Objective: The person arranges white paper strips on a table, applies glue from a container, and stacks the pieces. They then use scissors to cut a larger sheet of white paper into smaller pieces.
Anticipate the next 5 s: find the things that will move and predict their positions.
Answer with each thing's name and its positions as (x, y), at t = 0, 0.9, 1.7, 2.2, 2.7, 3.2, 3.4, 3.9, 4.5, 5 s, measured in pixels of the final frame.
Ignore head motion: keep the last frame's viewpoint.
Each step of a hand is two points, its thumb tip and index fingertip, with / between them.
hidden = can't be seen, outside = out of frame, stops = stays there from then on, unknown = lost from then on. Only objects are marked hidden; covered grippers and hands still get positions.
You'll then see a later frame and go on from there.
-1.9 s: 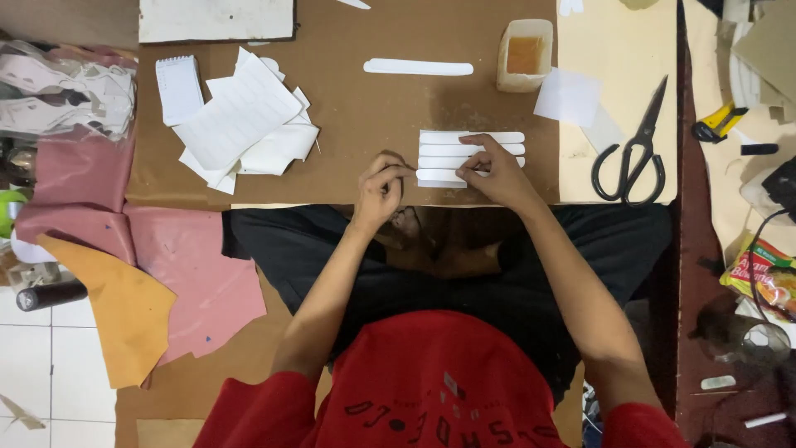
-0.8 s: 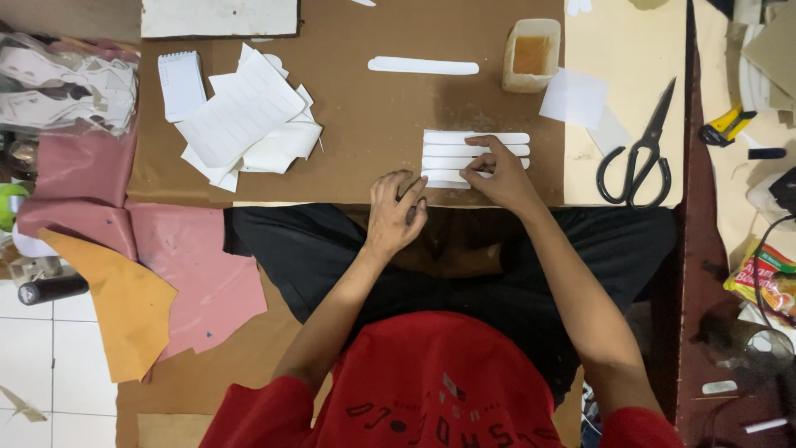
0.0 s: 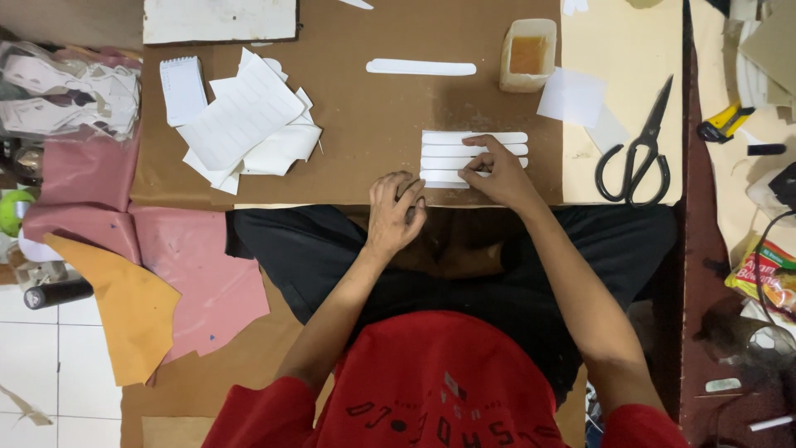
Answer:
right hand: (468, 177)/(464, 146) (466, 176)/(464, 146) (474, 178)/(480, 144) (476, 175)/(482, 140) (477, 175)/(483, 142) (477, 175)/(486, 141) (476, 176)/(486, 143) (478, 173)/(490, 142) (477, 172)/(495, 142) (425, 169)/(457, 117)

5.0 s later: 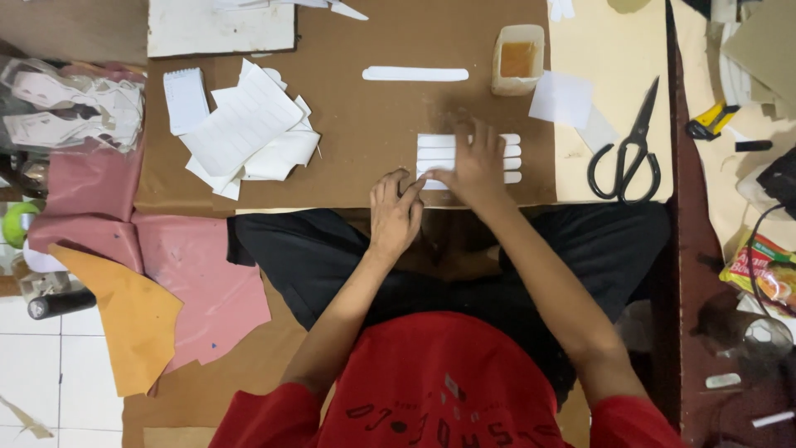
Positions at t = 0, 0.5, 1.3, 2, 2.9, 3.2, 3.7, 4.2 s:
four white strips glued on a paper backing: (464, 161) (464, 162) (464, 156) (439, 81) (415, 146) (411, 148) (415, 152) (408, 160)
left hand: (416, 198)/(425, 181) (415, 192)/(421, 183) (429, 171)/(416, 161) (421, 91)/(409, 82) (429, 203)/(416, 170) (431, 206)/(427, 169) (433, 233)/(431, 177) (461, 193)/(468, 184)
right hand: (422, 175)/(452, 124) (454, 175)/(486, 126) (462, 172)/(499, 125) (519, 161)/(551, 135) (454, 188)/(458, 164) (432, 196)/(431, 169) (557, 127)/(592, 93) (549, 117)/(611, 74)

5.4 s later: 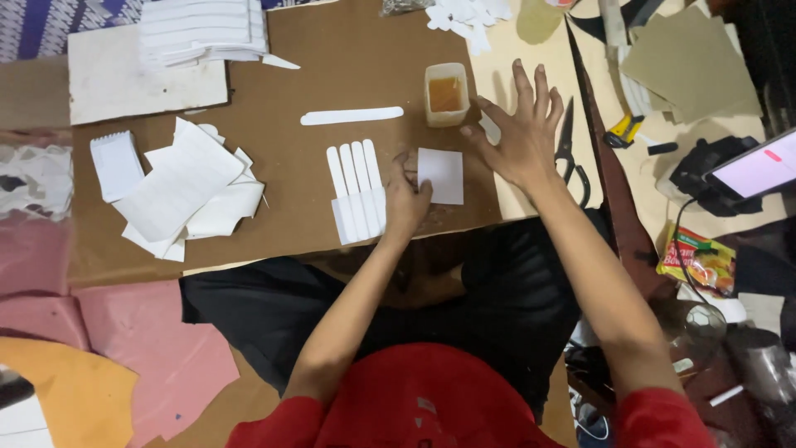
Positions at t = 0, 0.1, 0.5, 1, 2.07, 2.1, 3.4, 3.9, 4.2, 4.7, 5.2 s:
left hand: (423, 186)/(405, 154) (423, 187)/(409, 152) (422, 197)/(411, 177) (448, 215)/(439, 169) (435, 195)/(434, 170) (434, 195)/(433, 172) (450, 203)/(453, 175) (452, 199)/(446, 170) stops
right hand: (465, 131)/(479, 101) (459, 125)/(476, 96) (438, 105)/(459, 84) (441, 90)/(450, 88) (463, 107)/(472, 113) (464, 106)/(473, 114) (474, 174)/(458, 162) (474, 207)/(463, 196) (473, 203)/(464, 192) (475, 222)/(473, 209) (467, 173)/(458, 154)

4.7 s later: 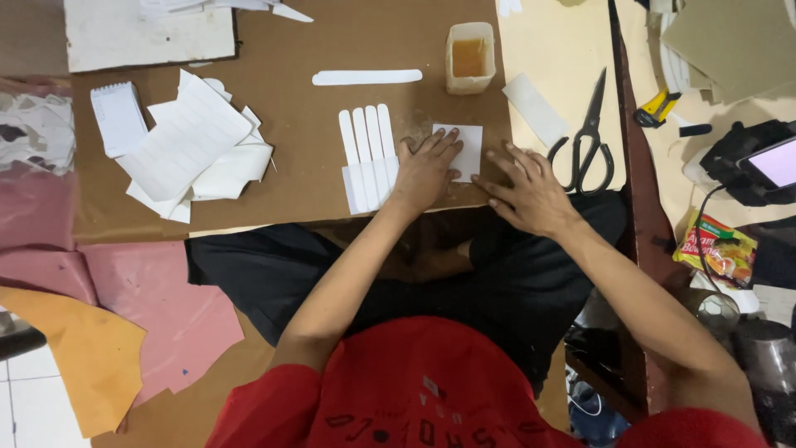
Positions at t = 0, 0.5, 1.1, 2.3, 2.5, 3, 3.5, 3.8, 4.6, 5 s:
left hand: (457, 171)/(461, 144) (457, 171)/(460, 143) (456, 174)/(461, 146) (433, 190)/(435, 177) (430, 197)/(435, 182) (431, 217)/(435, 208) (428, 215)/(434, 206) (425, 213)/(429, 205) (428, 208)/(428, 191) (426, 208)/(426, 192)
right hand: (486, 198)/(485, 186) (481, 146)/(473, 125) (485, 159)/(474, 142) (463, 68)/(470, 69) (463, 73)/(471, 76) (455, 144)/(442, 134) (445, 146)/(437, 132) (449, 174)/(434, 161) (444, 160)/(433, 140) (453, 200)/(441, 184)

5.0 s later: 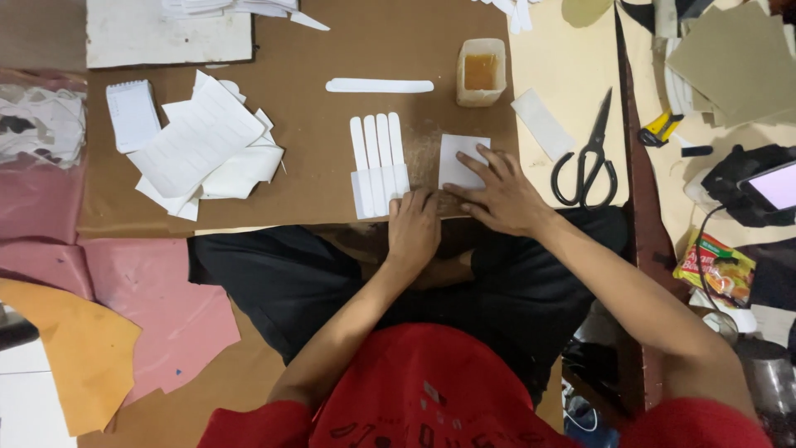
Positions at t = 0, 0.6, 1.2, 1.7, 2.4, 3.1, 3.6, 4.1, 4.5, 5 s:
left hand: (435, 212)/(435, 196) (439, 219)/(435, 190) (437, 220)/(433, 193) (435, 220)/(436, 195) (438, 220)/(436, 194) (436, 206)/(431, 191) (436, 205)/(433, 190) (430, 190)/(428, 179) (433, 187)/(429, 180) (437, 179)/(432, 180)
right hand: (463, 205)/(450, 189) (471, 65)/(481, 67) (487, 115)/(496, 130) (476, 163)/(461, 153) (470, 206)/(465, 183) (463, 189)/(457, 164) (474, 165)/(475, 137) (454, 209)/(467, 197) (473, 210)/(481, 197) (464, 189)/(464, 158)

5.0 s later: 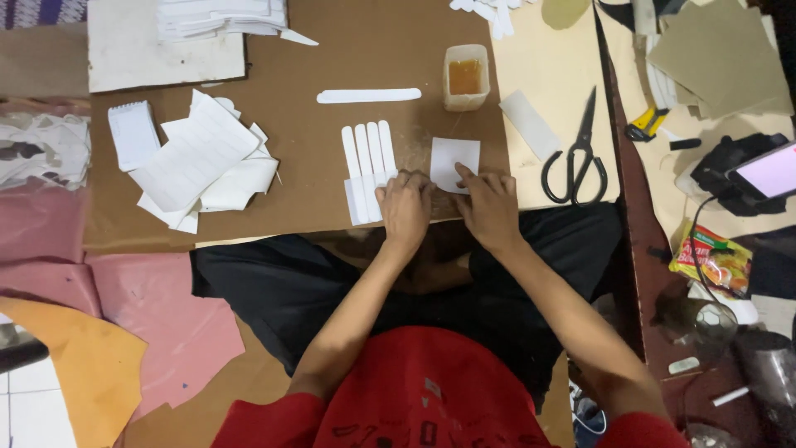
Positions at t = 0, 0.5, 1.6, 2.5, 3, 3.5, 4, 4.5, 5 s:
small white paper square: (454, 165) (454, 156) (369, 155) (365, 146) (363, 142) (366, 143) (371, 140) (365, 145) (364, 142)
left hand: (432, 185)/(427, 186) (391, 190)/(374, 182) (348, 158)/(341, 157) (342, 149)/(331, 149) (343, 148)/(328, 141) (377, 156)/(370, 126) (366, 152)/(361, 121) (349, 155)/(350, 121) (344, 155)/(352, 111)
right hand: (459, 193)/(457, 162) (462, 177)/(464, 171) (389, 145)/(417, 123) (391, 137)/(411, 119) (389, 135)/(408, 109) (385, 152)/(381, 108) (351, 153)/(363, 110) (350, 164)/(368, 114) (357, 166)/(378, 118)

